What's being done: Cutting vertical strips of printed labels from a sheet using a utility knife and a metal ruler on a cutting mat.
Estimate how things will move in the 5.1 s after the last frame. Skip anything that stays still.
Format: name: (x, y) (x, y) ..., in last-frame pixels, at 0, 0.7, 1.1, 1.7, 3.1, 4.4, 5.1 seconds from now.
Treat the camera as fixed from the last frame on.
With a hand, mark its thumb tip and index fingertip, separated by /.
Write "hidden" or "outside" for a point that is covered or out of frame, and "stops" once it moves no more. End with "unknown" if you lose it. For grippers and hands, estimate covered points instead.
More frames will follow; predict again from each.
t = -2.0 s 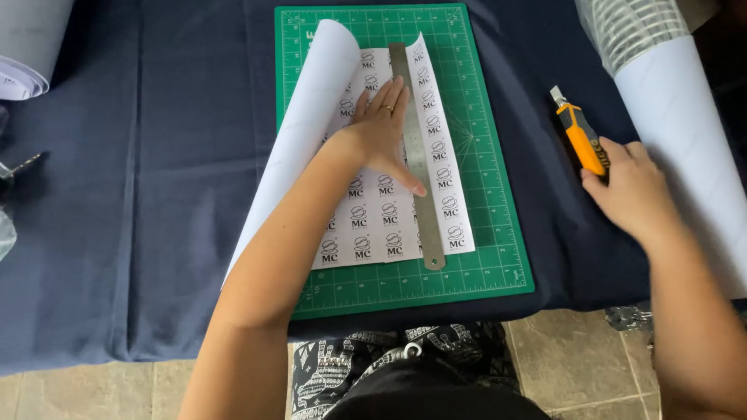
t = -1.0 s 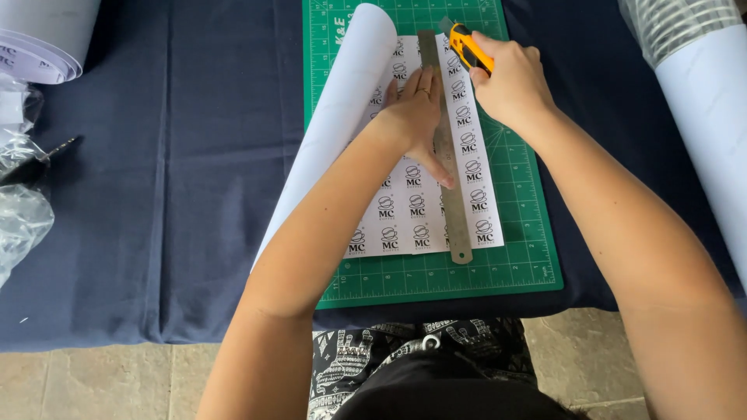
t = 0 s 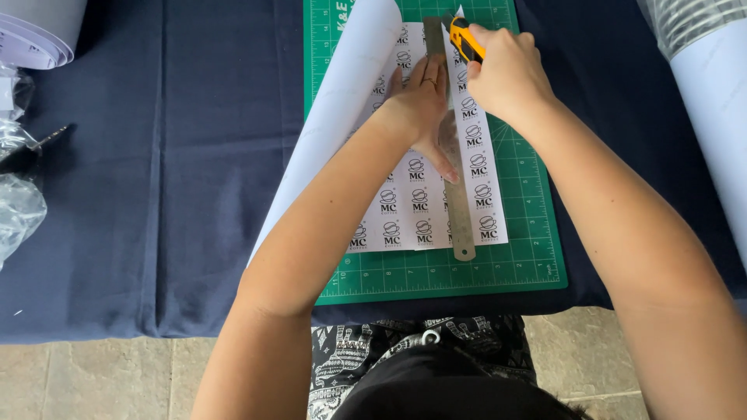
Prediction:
yellow and black utility knife: (466, 41) (466, 53) (472, 84) (484, 97) (475, 66) (468, 82) (474, 116)
left hand: (453, 188)/(444, 64) (450, 187)/(448, 70) (450, 188)/(447, 66) (454, 189)/(446, 80) (450, 185)/(445, 67) (455, 131)/(448, 70) (453, 184)/(447, 65)
right hand: (477, 62)/(471, 25) (477, 80)/(475, 36) (483, 110)/(477, 68) (496, 119)/(491, 75) (484, 91)/(487, 47) (472, 111)/(473, 78) (486, 148)/(482, 102)

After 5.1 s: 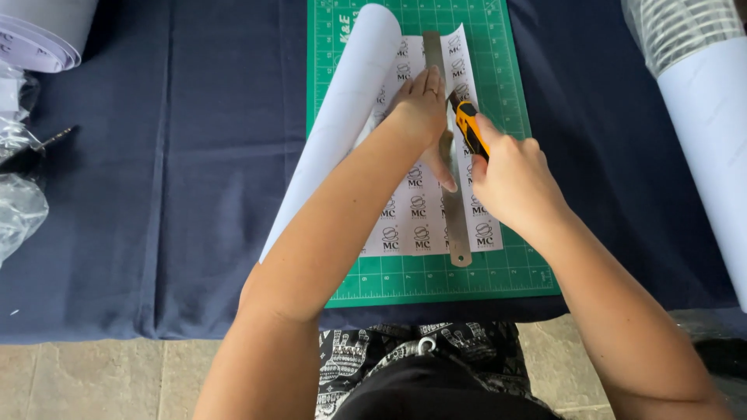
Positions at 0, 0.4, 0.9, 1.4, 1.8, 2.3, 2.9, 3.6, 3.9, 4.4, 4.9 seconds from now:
yellow and black utility knife: (470, 128) (475, 153) (484, 205) (494, 257) (498, 283) (502, 299) (588, 204) (533, 140) (533, 140) (534, 139) (541, 131)
right hand: (482, 158)/(478, 115) (486, 187)/(482, 139) (492, 246)/(492, 193) (504, 308)/(504, 250) (515, 342)/(515, 279) (521, 368)/(518, 300) (600, 267)/(584, 209) (487, 198)/(495, 197) (487, 198)/(495, 197) (489, 198)/(496, 197) (506, 178)/(502, 159)

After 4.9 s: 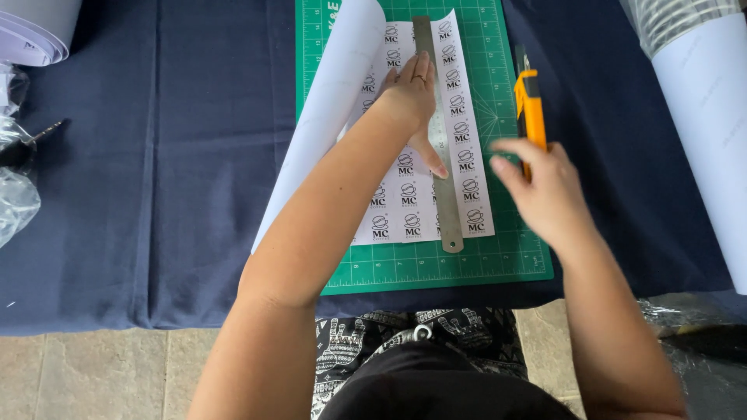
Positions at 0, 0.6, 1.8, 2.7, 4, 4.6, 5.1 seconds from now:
yellow and black utility knife: (530, 113) (457, 43) (456, 60) (465, 113) (491, 225) (575, 174) (494, 53)
right hand: (495, 162)/(493, 144) (464, 65)/(470, 21) (465, 85)/(465, 41) (476, 140)/(473, 93) (502, 266)/(497, 207) (559, 222)/(580, 241) (456, 114)/(480, 98)

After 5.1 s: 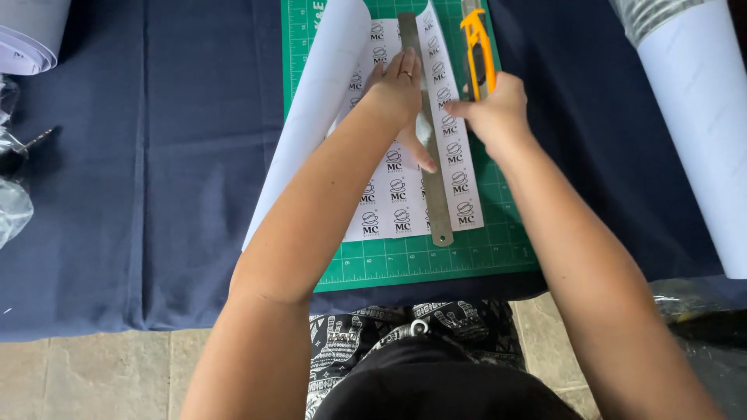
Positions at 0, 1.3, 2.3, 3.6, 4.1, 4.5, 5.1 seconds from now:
yellow and black utility knife: (477, 49) (419, 175) (501, 67) outside (476, 9) (460, 5) (434, 36)
metal ruler: (425, 131) (411, 131) (416, 128) (414, 129) (405, 128) stops
printed label sheet: (361, 126) (337, 130) (359, 133) stops
narrow strip of printed labels: (449, 120) (494, 105) stops
left hand: (431, 178)/(421, 59) (410, 172)/(417, 89) (445, 148)/(425, 79) (444, 145)/(427, 81) (432, 152)/(401, 71) stops
right hand: (442, 110)/(465, 94) (420, 215)/(442, 196) (468, 102)/(478, 92) (448, 11)/outside (456, 41)/(475, 30) (447, 28)/outside outside/(538, 14)

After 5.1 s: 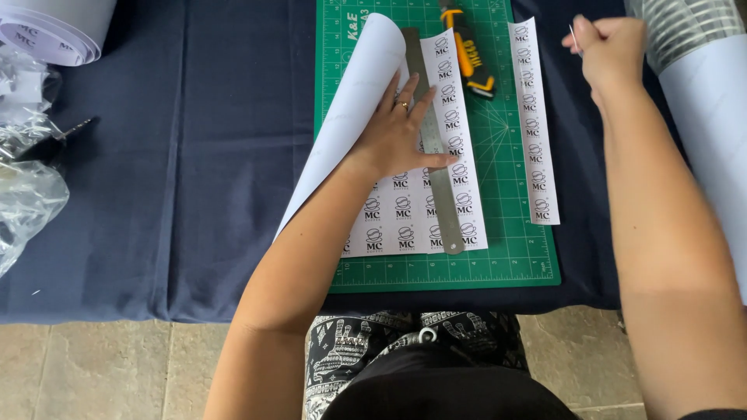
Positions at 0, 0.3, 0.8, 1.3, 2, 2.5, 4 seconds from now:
metal ruler: (432, 141) (432, 141) (432, 141) (432, 141) (428, 144) (452, 30) (452, 30)
printed label sheet: (390, 144) (390, 144) (388, 141) (387, 143) (368, 141) (279, 41) outside
tiny white paper sliver: (573, 36) (583, 68) (607, 56) (600, 68) (589, 89) stops
left hand: (456, 162)/(433, 86) (458, 159)/(437, 84) (366, 72)/(390, 57) (362, 137)/(340, 63) (290, 71)/(303, 64) (338, 29)/outside outside
right hand: (575, 18)/(565, 39) (570, 72)/(588, 66) (584, 69)/(594, 68) (578, 49)/(580, 44) (439, 57)/(423, 75) (479, 72)/(494, 31) outside

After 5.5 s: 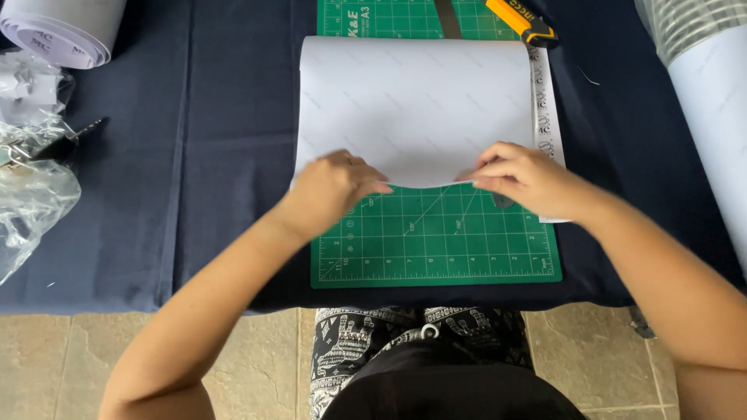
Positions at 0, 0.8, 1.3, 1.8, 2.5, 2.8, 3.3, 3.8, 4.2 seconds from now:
printed label sheet: (414, 112) (409, 116) (409, 107) (402, 111) (408, 134) (406, 139) (406, 143) (405, 140) (408, 130)
left hand: (389, 189)/(380, 183) (376, 156)/(360, 162) (401, 193)/(406, 129) (390, 172)/(383, 147) (382, 191)/(395, 151) (389, 195)/(409, 147) (405, 192)/(403, 152) (406, 194)/(395, 156) (407, 165)/(396, 141)
right hand: (478, 187)/(472, 183) (432, 194)/(410, 163) (423, 175)/(426, 144) (444, 148)/(455, 144) (436, 205)/(451, 175) (423, 198)/(447, 168) (423, 200)/(437, 160) (424, 191)/(425, 162) (431, 180)/(424, 137)

